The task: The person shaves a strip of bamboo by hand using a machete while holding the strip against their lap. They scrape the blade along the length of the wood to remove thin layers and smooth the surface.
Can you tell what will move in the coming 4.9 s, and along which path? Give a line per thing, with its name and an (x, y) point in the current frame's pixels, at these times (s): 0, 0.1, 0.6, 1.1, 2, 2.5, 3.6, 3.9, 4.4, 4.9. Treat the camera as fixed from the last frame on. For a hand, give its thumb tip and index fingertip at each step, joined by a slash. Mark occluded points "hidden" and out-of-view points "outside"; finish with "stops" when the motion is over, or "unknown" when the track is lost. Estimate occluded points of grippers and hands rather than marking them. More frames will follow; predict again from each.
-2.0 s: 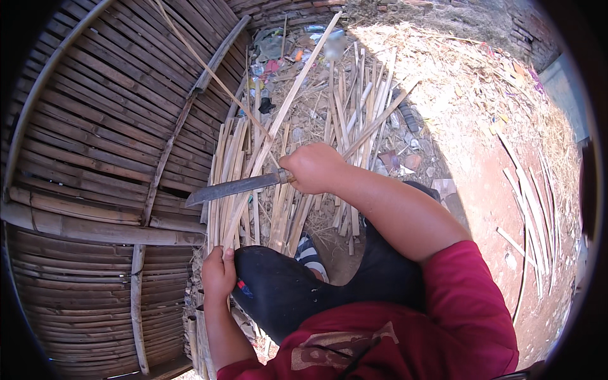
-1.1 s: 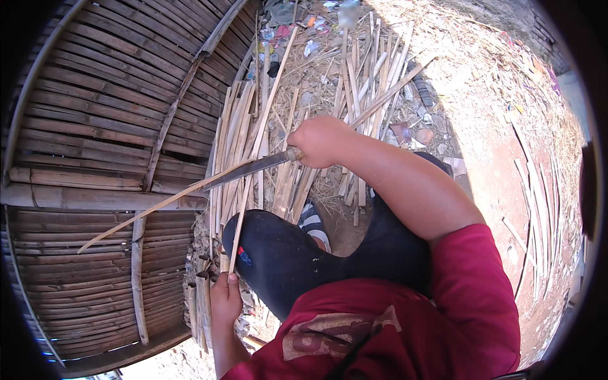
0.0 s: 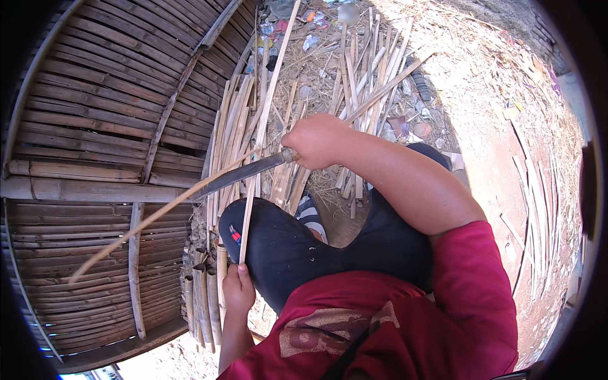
machete: (250, 170) (255, 197) (253, 182) (257, 145) (261, 126) (267, 109) (267, 142) (268, 159) (269, 138) (276, 122)
long pale bamboo strip: (260, 138) (263, 136) (262, 129) (259, 128) (258, 131) (260, 134) (265, 149) (265, 148) (272, 148) (277, 148)
left hand: (242, 264)/(244, 275) (242, 264)/(243, 275) (241, 262)/(244, 272) (240, 260)/(244, 271) (241, 264)/(243, 275) (238, 271)/(240, 280) (248, 282)/(251, 290) (254, 286)/(254, 291) stops
right hand: (304, 158)/(300, 152) (302, 167)/(297, 161) (306, 164)/(300, 157) (312, 145)/(303, 134) (318, 127)/(311, 117) (319, 115)/(319, 103) (317, 149)/(318, 128) (323, 152)/(321, 137) (325, 136)/(318, 126) (328, 122)/(324, 113)

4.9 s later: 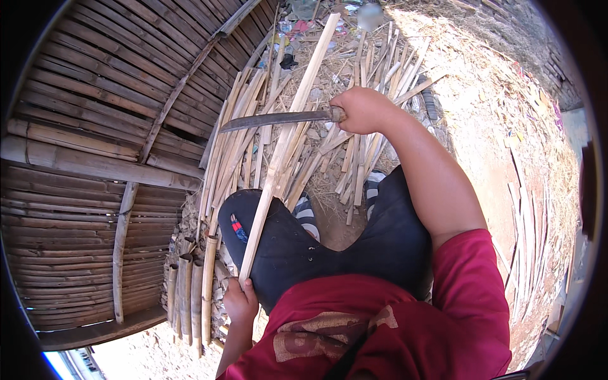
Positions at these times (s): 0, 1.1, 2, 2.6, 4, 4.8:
machete: (289, 117) (290, 99) (315, 61) (318, 67) (300, 96) (284, 107)
long pale bamboo strip: (283, 144) (285, 140) (261, 131) (280, 146) (282, 146) (261, 133)
left hand: (248, 278)/(242, 283) (246, 278)/(241, 281) (233, 285)/(233, 290) (241, 295)/(239, 299) (240, 293)/(234, 293) (235, 281)/(237, 288)
right hand: (341, 124)/(338, 115) (343, 120)/(343, 108) (355, 93)/(363, 84) (360, 100)/(364, 90) (357, 116)/(357, 102) (336, 129)/(343, 109)

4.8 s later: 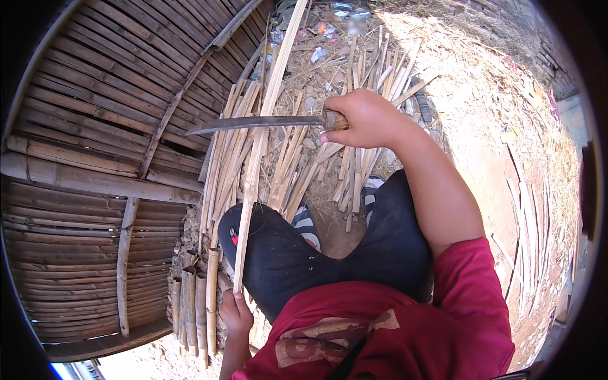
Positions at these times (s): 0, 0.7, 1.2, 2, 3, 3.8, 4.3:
machete: (277, 121) (266, 195) (266, 186) (286, 112) (281, 120) (273, 183) (272, 200)
long pale bamboo strip: (257, 146) (276, 145) (274, 144) (273, 151) (280, 149) (284, 152) (285, 153)
right hand: (330, 140)/(336, 120) (318, 167)/(316, 153) (323, 159)/(322, 147) (338, 129)/(336, 114) (334, 140)/(337, 123) (326, 169)/(326, 151) (325, 177)/(322, 158)

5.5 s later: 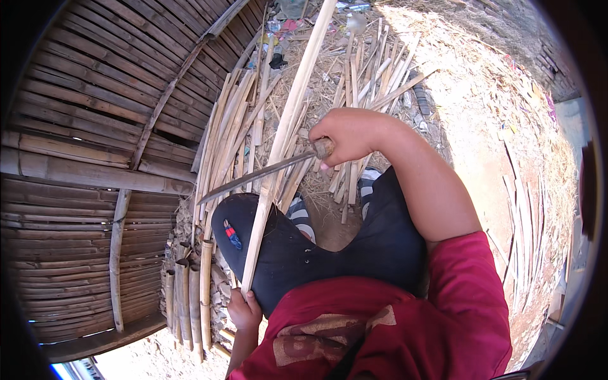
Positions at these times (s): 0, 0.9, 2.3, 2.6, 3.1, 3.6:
machete: (272, 169) (268, 173) (301, 91) (267, 171) (282, 91) (270, 87)
long pale bamboo strip: (279, 146) (273, 149) (279, 154) (277, 144) (280, 142) (273, 133)
left hand: (249, 290)/(244, 292) (250, 290)/(243, 291) (247, 290)/(237, 290) (248, 292)/(239, 293) (243, 292)/(235, 292) (257, 285)/(221, 276)
right hand: (326, 169)/(321, 150) (327, 166)/(323, 147) (349, 117)/(346, 99) (331, 143)/(327, 126) (334, 126)/(337, 112) (304, 144)/(304, 130)

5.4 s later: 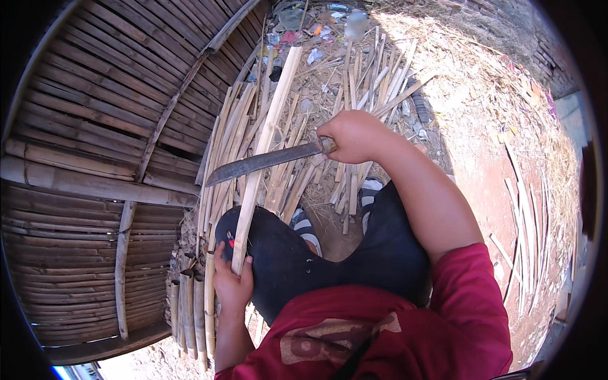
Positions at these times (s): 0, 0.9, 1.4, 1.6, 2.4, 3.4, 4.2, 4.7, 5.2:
machete: (275, 158) (269, 187) (272, 179) (289, 135) (281, 146) (289, 112) (302, 72) (302, 122) (287, 133)
long pale bamboo strip: (258, 161) (268, 175) (270, 179) (270, 182) (269, 179) (268, 180) (269, 180) (267, 180) (260, 206)
left hand: (248, 260)/(220, 242) (236, 272)/(220, 258) (235, 277)/(220, 262) (235, 276)/(221, 263) (236, 277)/(221, 263) (235, 277)/(220, 261) (235, 277)/(220, 261) (235, 280)/(220, 268) (252, 319)/(249, 310)
right hand: (329, 157)/(333, 143) (324, 177)/(314, 160) (323, 169)/(318, 153) (337, 146)/(337, 132) (334, 159)/(331, 143) (339, 136)/(340, 117) (342, 116)/(347, 95) (355, 135)/(353, 115) (344, 147)/(341, 126)

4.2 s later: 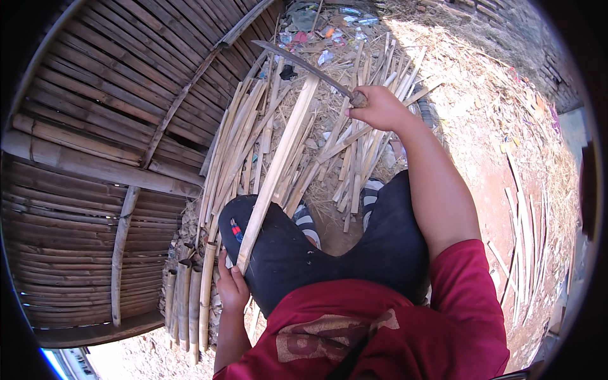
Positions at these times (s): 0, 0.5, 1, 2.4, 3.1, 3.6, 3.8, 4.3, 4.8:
machete: (313, 70) (310, 118) (296, 127) (280, 140) (270, 179) (272, 154) (272, 181) (266, 194) (265, 173)
long pale bamboo strip: (275, 173) (272, 173) (264, 199) (276, 198) (275, 196) (276, 193) (275, 192) (277, 188) (269, 187)
left hand: (235, 267)/(221, 250) (235, 270)/(220, 257) (249, 310)/(246, 302) (265, 309)/(253, 310) (266, 306)/(250, 309) stops
right hand: (349, 114)/(355, 95) (361, 133)/(360, 114) (350, 143)/(347, 124) (326, 160)/(323, 146) (321, 183)/(319, 166) (323, 170)/(322, 151) (320, 179)/(322, 157) (319, 179)/(316, 162) (322, 165)/(318, 154)

